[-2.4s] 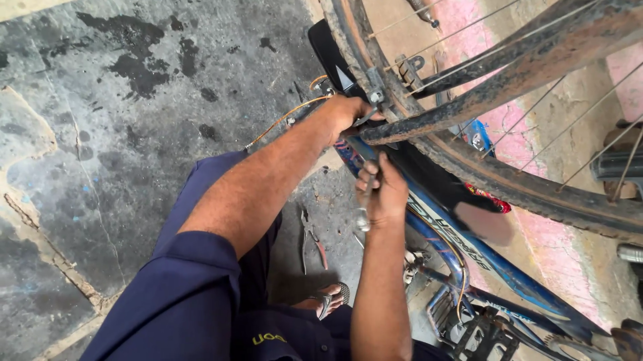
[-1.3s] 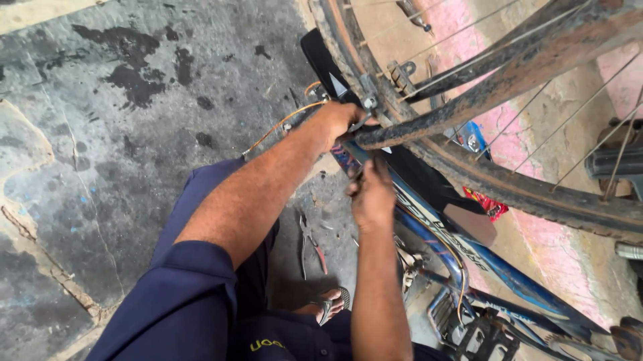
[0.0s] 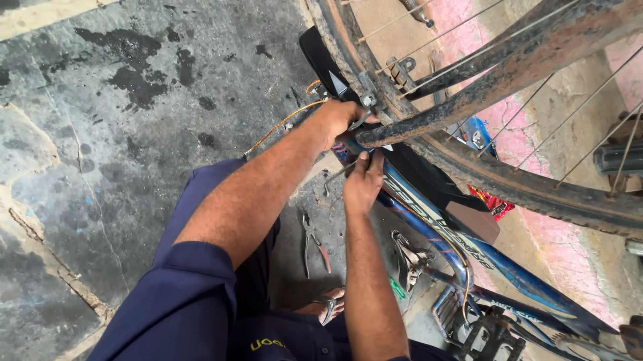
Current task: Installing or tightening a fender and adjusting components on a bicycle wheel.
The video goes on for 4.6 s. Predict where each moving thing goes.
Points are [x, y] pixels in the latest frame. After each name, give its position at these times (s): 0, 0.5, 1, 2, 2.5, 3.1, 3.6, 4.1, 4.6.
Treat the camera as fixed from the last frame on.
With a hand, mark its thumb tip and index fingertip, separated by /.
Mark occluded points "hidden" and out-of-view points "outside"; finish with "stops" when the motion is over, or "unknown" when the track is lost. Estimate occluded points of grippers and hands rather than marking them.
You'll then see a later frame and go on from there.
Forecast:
long steel wrench: [344, 168] [343, 167] [343, 167] [337, 172] [340, 179] [339, 190] [344, 185] [345, 191] [345, 195]
left hand: [374, 116]/[370, 118] [372, 114]/[370, 117] [373, 113]/[371, 116] [356, 109]/[355, 117] [348, 119]/[345, 128] [343, 118]/[339, 126] [343, 116]/[342, 125] [337, 118]/[341, 128] [336, 119]/[342, 126]
right hand: [364, 152]/[369, 144] [364, 151]/[369, 144] [363, 154]/[374, 145] [353, 150]/[355, 151] [350, 158]/[348, 158] [353, 160]/[343, 157] [353, 160]/[344, 160] [354, 161]/[358, 154] [359, 162]/[352, 163]

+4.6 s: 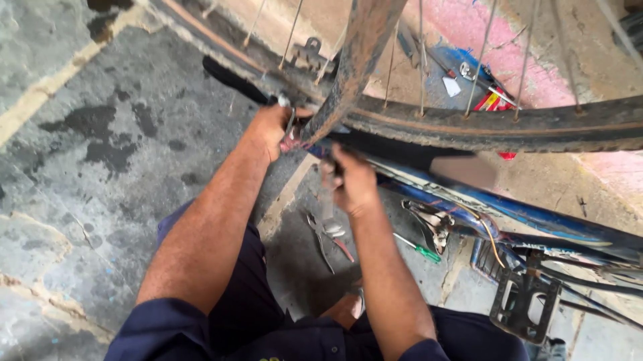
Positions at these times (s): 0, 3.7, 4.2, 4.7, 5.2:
long steel wrench: [328, 189] [317, 262] stops

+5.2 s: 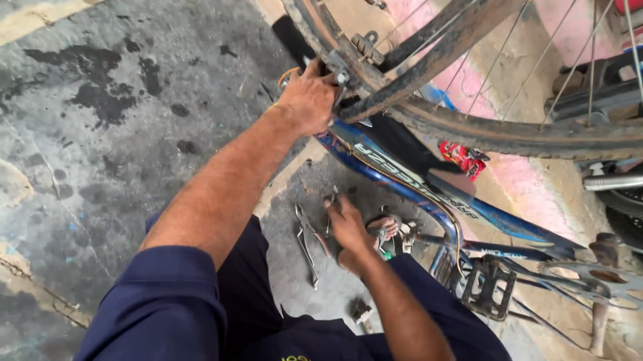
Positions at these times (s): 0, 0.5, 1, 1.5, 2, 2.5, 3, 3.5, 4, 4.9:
small steel spanner: [332, 204] [346, 142] [345, 142] [347, 138] [347, 137] [346, 142] [353, 152] [347, 139] [353, 145] [349, 136]
left hand: [324, 125]/[330, 102] [332, 130]/[346, 96] [331, 123]/[347, 100] [331, 123]/[350, 99] [335, 121]/[346, 97] [326, 116]/[340, 97] [330, 119]/[345, 99] [329, 122]/[349, 97] [328, 122]/[354, 97] [331, 120]/[355, 98]
right hand: [329, 203]/[336, 195] [344, 142]/[357, 126] [348, 131]/[345, 133] [344, 135]/[351, 124] [346, 127]/[345, 125] [340, 144]/[337, 138] [337, 167]/[342, 156] [340, 138]/[357, 120] [359, 135]/[357, 133] [340, 137]/[352, 122]

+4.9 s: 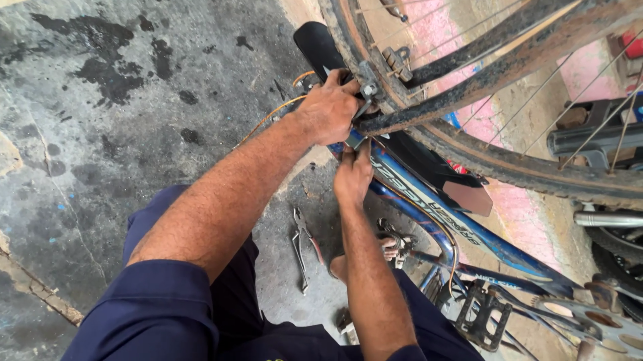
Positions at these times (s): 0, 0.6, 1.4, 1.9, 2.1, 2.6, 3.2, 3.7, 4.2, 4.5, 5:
small steel spanner: [358, 145] [359, 156] [358, 145] [357, 151] [359, 143] [338, 179] [358, 150] [351, 146] [373, 151] [354, 146] [353, 144]
right hand: [349, 146]/[362, 132] [367, 142]/[363, 141] [356, 140]/[358, 131] [356, 149]/[360, 137] [354, 145]/[362, 130] [344, 183]/[341, 156] [348, 159]/[360, 143] [354, 138]/[363, 127] [377, 140]/[371, 141] [346, 145]/[362, 129] [353, 136]/[363, 122]

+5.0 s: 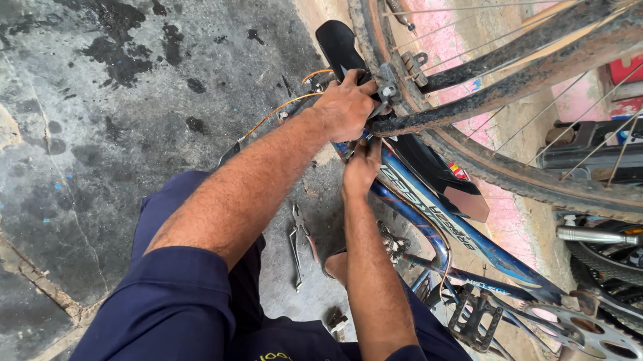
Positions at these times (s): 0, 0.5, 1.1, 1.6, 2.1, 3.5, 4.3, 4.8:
small steel spanner: [362, 147] [364, 158] [361, 148] [365, 155] [371, 160] [371, 157] [363, 152] [366, 151]
right hand: [363, 140]/[373, 127] [377, 141]/[373, 137] [361, 142]/[374, 132] [362, 151]/[361, 144] [376, 146]/[373, 144] [377, 146]/[371, 144] [361, 149]/[362, 141] [365, 150]/[379, 137]

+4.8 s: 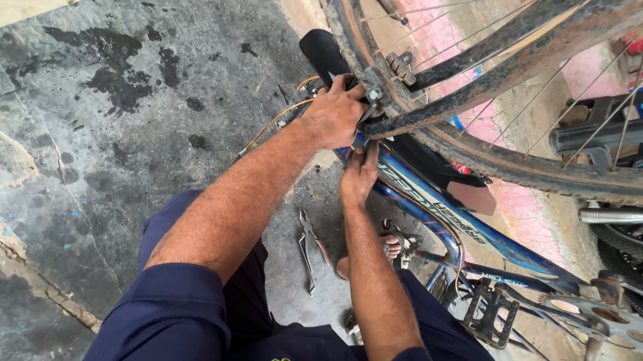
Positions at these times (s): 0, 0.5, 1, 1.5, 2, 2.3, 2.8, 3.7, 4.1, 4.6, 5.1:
small steel spanner: [363, 148] [366, 156] [358, 149] [356, 150] [354, 150] [359, 163] [356, 161] [352, 160] [361, 165] [357, 166] [354, 162]
right hand: [361, 148]/[375, 134] [375, 144]/[368, 142] [363, 143]/[360, 138] [360, 142]/[364, 133] [361, 142]/[362, 134] [368, 145]/[363, 138] [367, 141]/[364, 138] [360, 148]/[361, 140] [369, 146]/[367, 142] [367, 146]/[364, 140] [365, 144]/[362, 139]

